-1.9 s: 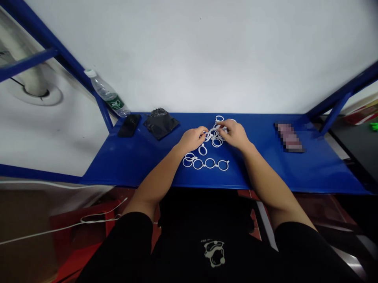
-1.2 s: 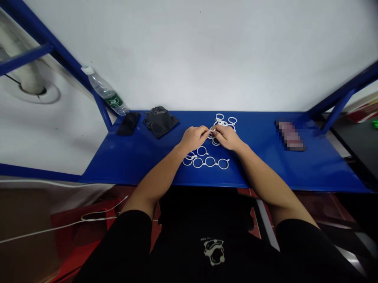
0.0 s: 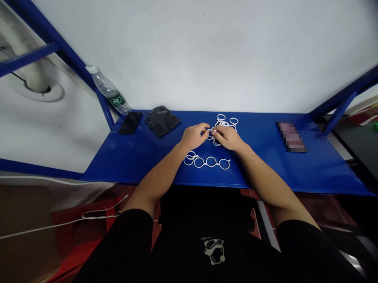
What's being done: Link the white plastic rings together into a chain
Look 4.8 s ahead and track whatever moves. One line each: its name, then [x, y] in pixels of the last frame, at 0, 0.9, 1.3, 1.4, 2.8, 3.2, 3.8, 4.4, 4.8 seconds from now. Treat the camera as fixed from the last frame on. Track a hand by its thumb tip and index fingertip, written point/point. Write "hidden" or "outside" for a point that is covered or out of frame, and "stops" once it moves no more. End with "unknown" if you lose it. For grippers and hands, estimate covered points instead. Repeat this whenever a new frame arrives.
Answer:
white plastic ring: [224, 164] [224, 164] [224, 164] [222, 163] [211, 135] [210, 134] hidden hidden hidden
white plastic ring: [211, 161] [211, 161] [211, 161] [211, 161] [211, 161] [211, 161] [205, 155] [209, 134] [210, 135]
left hand: [206, 131]/[208, 129] [215, 134]/[214, 128] [223, 161]/[221, 160] [220, 158]/[218, 160] [211, 131]/[207, 136] [212, 132]/[207, 136] [204, 153]/[202, 152] [205, 132]/[206, 133] [206, 132]/[205, 133]
right hand: [212, 132]/[211, 135] [220, 130]/[213, 129] [223, 124]/[220, 121] [222, 124]/[219, 123] [214, 132]/[213, 136] [217, 134]/[213, 136] [224, 127]/[217, 123] [213, 133]/[212, 138] [213, 133]/[212, 137]

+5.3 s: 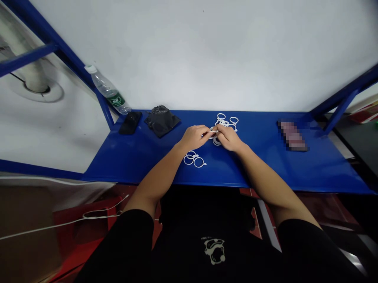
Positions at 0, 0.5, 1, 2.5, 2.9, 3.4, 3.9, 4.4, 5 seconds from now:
white plastic ring: [198, 162] [198, 162] [203, 152] [211, 134] [212, 134] [213, 134] hidden hidden hidden
white plastic ring: [191, 155] [191, 155] [191, 155] [191, 155] [191, 155] [191, 155] [192, 152] [209, 141] [211, 135]
white plastic ring: [188, 160] [188, 160] [188, 160] [188, 160] [188, 160] [188, 160] [188, 160] [210, 142] [211, 137]
left hand: [212, 132]/[210, 135] [203, 152]/[205, 141] [200, 149]/[201, 151] [206, 130]/[206, 133] [208, 130]/[208, 132] [209, 137]/[209, 137] [190, 154]/[189, 147] [207, 137]/[208, 139] [208, 130]/[207, 130]
right hand: [215, 133]/[211, 135] [222, 126]/[215, 124] [224, 122]/[222, 121] [214, 132]/[212, 136] [215, 132]/[212, 134] [217, 134]/[212, 137] [224, 125]/[218, 125] [209, 136]/[209, 136] [209, 133]/[206, 131]

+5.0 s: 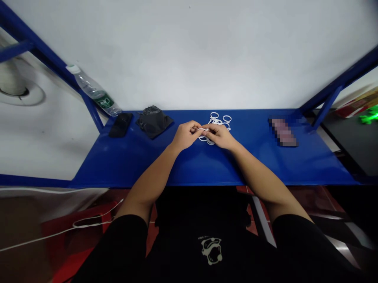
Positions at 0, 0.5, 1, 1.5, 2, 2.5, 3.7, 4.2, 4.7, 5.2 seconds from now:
white plastic ring: [203, 138] [203, 136] [205, 131] [203, 129] [204, 132] hidden hidden hidden hidden hidden
left hand: [201, 130]/[200, 130] [202, 131]/[202, 131] [204, 131]/[203, 130] [204, 129]/[203, 127] [204, 129]/[202, 134] [197, 123]/[194, 119] [131, 125]/[115, 121] [132, 126]/[123, 125] [184, 127]/[179, 117] [213, 140]/[206, 122]
right hand: [202, 133]/[199, 131] [208, 131]/[200, 132] [209, 131]/[201, 129] [206, 124]/[202, 125] [208, 130]/[202, 133] [216, 126]/[208, 122] [216, 127]/[210, 122] [214, 127]/[210, 122] [217, 118]/[214, 116] [208, 127]/[208, 119]

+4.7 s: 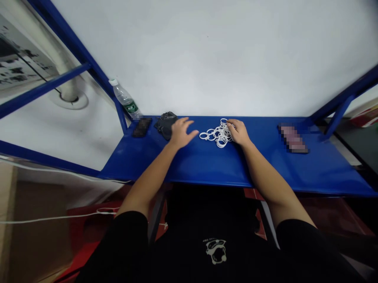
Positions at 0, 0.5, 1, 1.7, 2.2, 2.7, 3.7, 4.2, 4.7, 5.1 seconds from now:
white plastic ring: hidden hidden hidden hidden hidden [216, 128] [217, 141] [211, 151] stops
white plastic ring: hidden hidden hidden hidden hidden [237, 127] [237, 128] [237, 129] [217, 131] [217, 135]
left hand: [195, 131]/[192, 122] [222, 144]/[216, 127] [216, 137]/[210, 126] [216, 131]/[216, 130] [217, 131]/[214, 132] [215, 129]/[215, 129] [216, 149]/[217, 151] [221, 147]/[219, 147] [216, 132]/[215, 133] [216, 133]/[214, 137]
right hand: [226, 124]/[223, 122] [218, 132]/[217, 125] [219, 129]/[215, 125] [217, 130]/[216, 128] [218, 129]/[215, 125] [217, 129]/[212, 127] [235, 125]/[233, 124] [235, 130]/[232, 128] [217, 132]/[215, 132] [218, 133]/[216, 135]

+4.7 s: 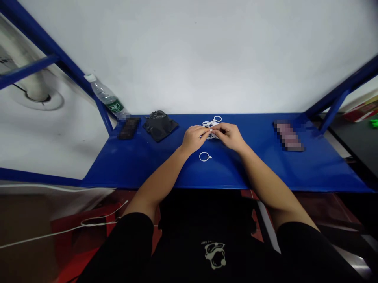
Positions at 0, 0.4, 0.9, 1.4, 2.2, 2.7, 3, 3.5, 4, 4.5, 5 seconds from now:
white plastic ring: [211, 130] [212, 134] [206, 153] [205, 160] stops
white plastic ring: [226, 140] [226, 140] [226, 140] [226, 140] [212, 138] [213, 139] [212, 139] [211, 147] [213, 158] stops
white plastic ring: [225, 130] [225, 130] [225, 130] [225, 130] [225, 130] [225, 130] [225, 130] [225, 130] [229, 128] [211, 128] [213, 128]
left hand: [210, 131]/[210, 132] [210, 133]/[208, 137] [208, 133]/[205, 139] [216, 150]/[213, 151] [210, 134]/[212, 135] [212, 135]/[211, 137] [211, 135]/[210, 138] [214, 146]/[212, 147] [221, 157]/[219, 156] [213, 133]/[214, 134] [213, 134]/[213, 134]
right hand: [211, 131]/[209, 131] [212, 133]/[210, 135] [203, 154]/[201, 155] [227, 139]/[232, 138] [215, 134]/[214, 137] [213, 136]/[216, 137] [213, 135]/[215, 137] [231, 128]/[228, 127] [231, 133]/[229, 133] [213, 133]/[211, 132] [212, 135]/[214, 132]

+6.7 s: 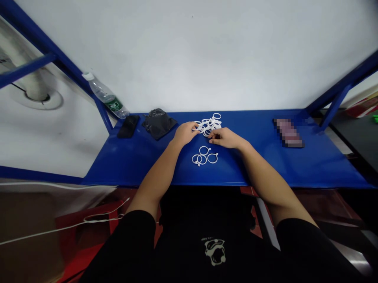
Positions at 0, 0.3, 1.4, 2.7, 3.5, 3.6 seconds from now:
white plastic ring: [207, 133] [207, 132] [208, 137] [208, 151] stops
white plastic ring: hidden hidden hidden [210, 129] [211, 137] [210, 140]
left hand: [198, 131]/[199, 128] [201, 126]/[203, 122] [210, 136]/[210, 138] [209, 126]/[210, 125] [209, 133]/[210, 135] [209, 134]/[210, 137]
right hand: [210, 142]/[208, 140] [211, 136]/[210, 136] [219, 130]/[217, 132] [212, 133]/[210, 132] [214, 133]/[214, 134] [218, 130]/[217, 131]

